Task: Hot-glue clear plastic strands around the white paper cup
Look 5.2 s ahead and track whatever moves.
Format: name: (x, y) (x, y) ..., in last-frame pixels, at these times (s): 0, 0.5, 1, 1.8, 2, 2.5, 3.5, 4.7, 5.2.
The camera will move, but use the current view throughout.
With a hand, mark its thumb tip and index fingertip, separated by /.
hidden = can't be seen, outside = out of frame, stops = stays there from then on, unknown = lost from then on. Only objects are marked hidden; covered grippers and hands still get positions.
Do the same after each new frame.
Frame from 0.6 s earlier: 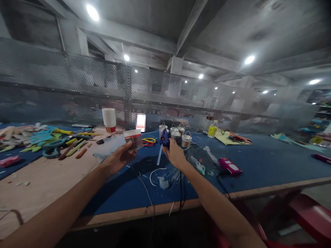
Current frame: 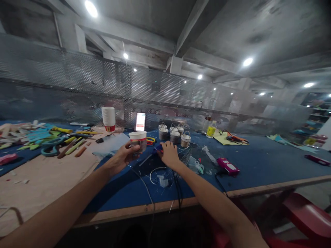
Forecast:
red and white paper cup: (138, 141) (136, 140) (137, 141) (138, 142) (139, 142) (140, 143) (141, 145) stops
blue hot glue gun: (159, 149) (158, 155) stops
long gray cord: (146, 187) (145, 185) (146, 188) (155, 179) (153, 179) stops
left hand: (142, 146)/(141, 142) (143, 145)/(136, 140) (145, 147)/(136, 140) (143, 145)/(143, 141) (143, 145)/(143, 142) (142, 146)/(145, 141) (142, 147)/(146, 138) (146, 147)/(148, 144) (147, 149)/(148, 146)
right hand: (158, 151)/(158, 146) (138, 151)/(139, 149) (138, 152)/(143, 154) (149, 141)/(151, 143) (150, 141)/(152, 143) (150, 141)/(153, 143) (148, 139)/(152, 143) (150, 140)/(153, 143) (149, 143)/(152, 144)

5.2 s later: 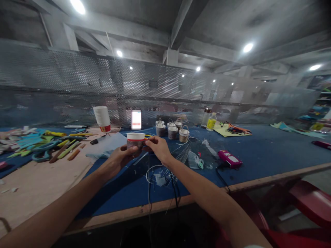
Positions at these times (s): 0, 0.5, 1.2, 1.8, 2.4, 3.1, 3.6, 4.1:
red and white paper cup: (136, 143) (136, 143) (133, 140) (128, 137) (128, 136) (132, 139) stops
blue hot glue gun: (152, 154) (152, 154) (153, 150) (154, 147) (159, 135) (157, 139) (155, 142) (155, 144)
long gray cord: (149, 180) (149, 181) (148, 179) (139, 182) (138, 184) (138, 186) stops
left hand: (141, 147)/(142, 144) (140, 147)/(142, 144) (136, 144)/(140, 141) (129, 141)/(129, 143) (126, 140)/(126, 143) (132, 143)/(136, 140) stops
right hand: (144, 141)/(146, 142) (142, 141)/(147, 142) (141, 142)/(143, 143) (154, 145)/(157, 144) (161, 139)/(164, 136) (149, 143)/(154, 147) (147, 147)/(152, 149) (149, 149)/(151, 148)

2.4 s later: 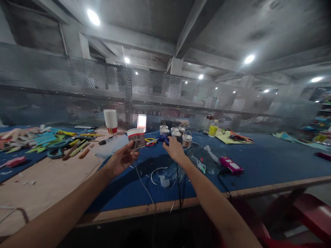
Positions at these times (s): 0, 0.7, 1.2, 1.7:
blue hot glue gun: (164, 139) (164, 142) (162, 145) (161, 147)
left hand: (134, 142)/(135, 145) (140, 145)/(143, 142) stops
right hand: (165, 143)/(168, 140) (156, 146)/(160, 150) (154, 149)/(157, 151) (156, 151)/(157, 150)

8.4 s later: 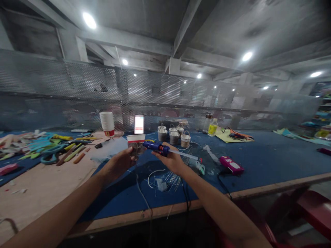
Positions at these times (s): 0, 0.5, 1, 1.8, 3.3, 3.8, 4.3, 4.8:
long gray cord: (140, 191) (140, 190) (138, 188) (139, 188) (153, 183) stops
left hand: (135, 149)/(139, 147) (134, 148)/(139, 145) (131, 146)/(131, 145) (135, 151)/(137, 143) (137, 149)/(143, 145) stops

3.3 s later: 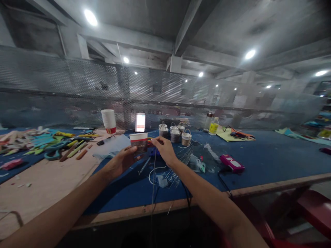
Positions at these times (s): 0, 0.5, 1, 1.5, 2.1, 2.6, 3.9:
left hand: (139, 146)/(145, 143) (139, 147)/(145, 143) (139, 147)/(146, 142) (139, 148)/(146, 143) (140, 148)/(145, 146) (141, 148)/(145, 146) (148, 151)/(149, 148)

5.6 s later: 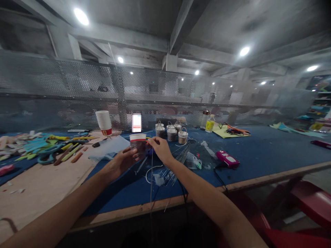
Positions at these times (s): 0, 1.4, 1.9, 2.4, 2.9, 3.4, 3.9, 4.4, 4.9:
red and white paper cup: (138, 143) (131, 139) (128, 138) (133, 141) stops
blue hot glue gun: (152, 154) (154, 151) (165, 135) (157, 139) (154, 145) stops
long gray cord: (152, 179) (141, 177) (139, 176) (140, 180) stops
left hand: (140, 150)/(142, 141) (132, 148)/(130, 146) (130, 148)/(128, 145) (135, 148)/(134, 145) stops
right hand: (148, 139)/(148, 145) (160, 155)/(160, 149) (165, 140)/(165, 137) (149, 144)/(152, 147) (148, 151)/(152, 153) (148, 151)/(157, 153) stops

